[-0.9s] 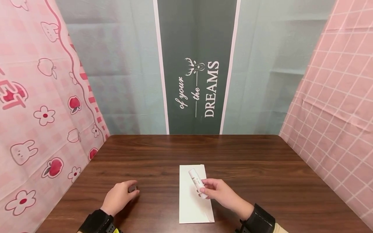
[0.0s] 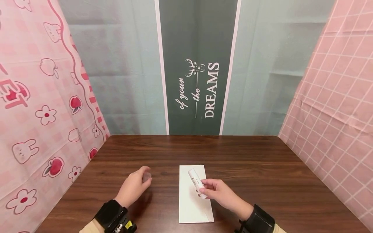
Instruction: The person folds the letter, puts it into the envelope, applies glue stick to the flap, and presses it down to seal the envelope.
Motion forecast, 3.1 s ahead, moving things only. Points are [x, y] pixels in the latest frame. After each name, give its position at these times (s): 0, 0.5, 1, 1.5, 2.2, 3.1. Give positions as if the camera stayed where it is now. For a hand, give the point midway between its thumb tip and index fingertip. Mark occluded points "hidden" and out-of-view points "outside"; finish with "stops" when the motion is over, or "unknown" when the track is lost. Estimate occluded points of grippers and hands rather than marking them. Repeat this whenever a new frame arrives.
white glue stick: [197, 183] [196, 186] [195, 187] [194, 188] [194, 191] [172, 187]
translucent glue stick cap: [147, 176] [175, 175] [181, 176] [184, 178] [186, 181] [168, 177]
left hand: [153, 177] [183, 179] [190, 182] [193, 183] [196, 186] [178, 181]
right hand: [202, 190] [201, 192] [200, 194] [200, 196] [199, 196] [194, 195]

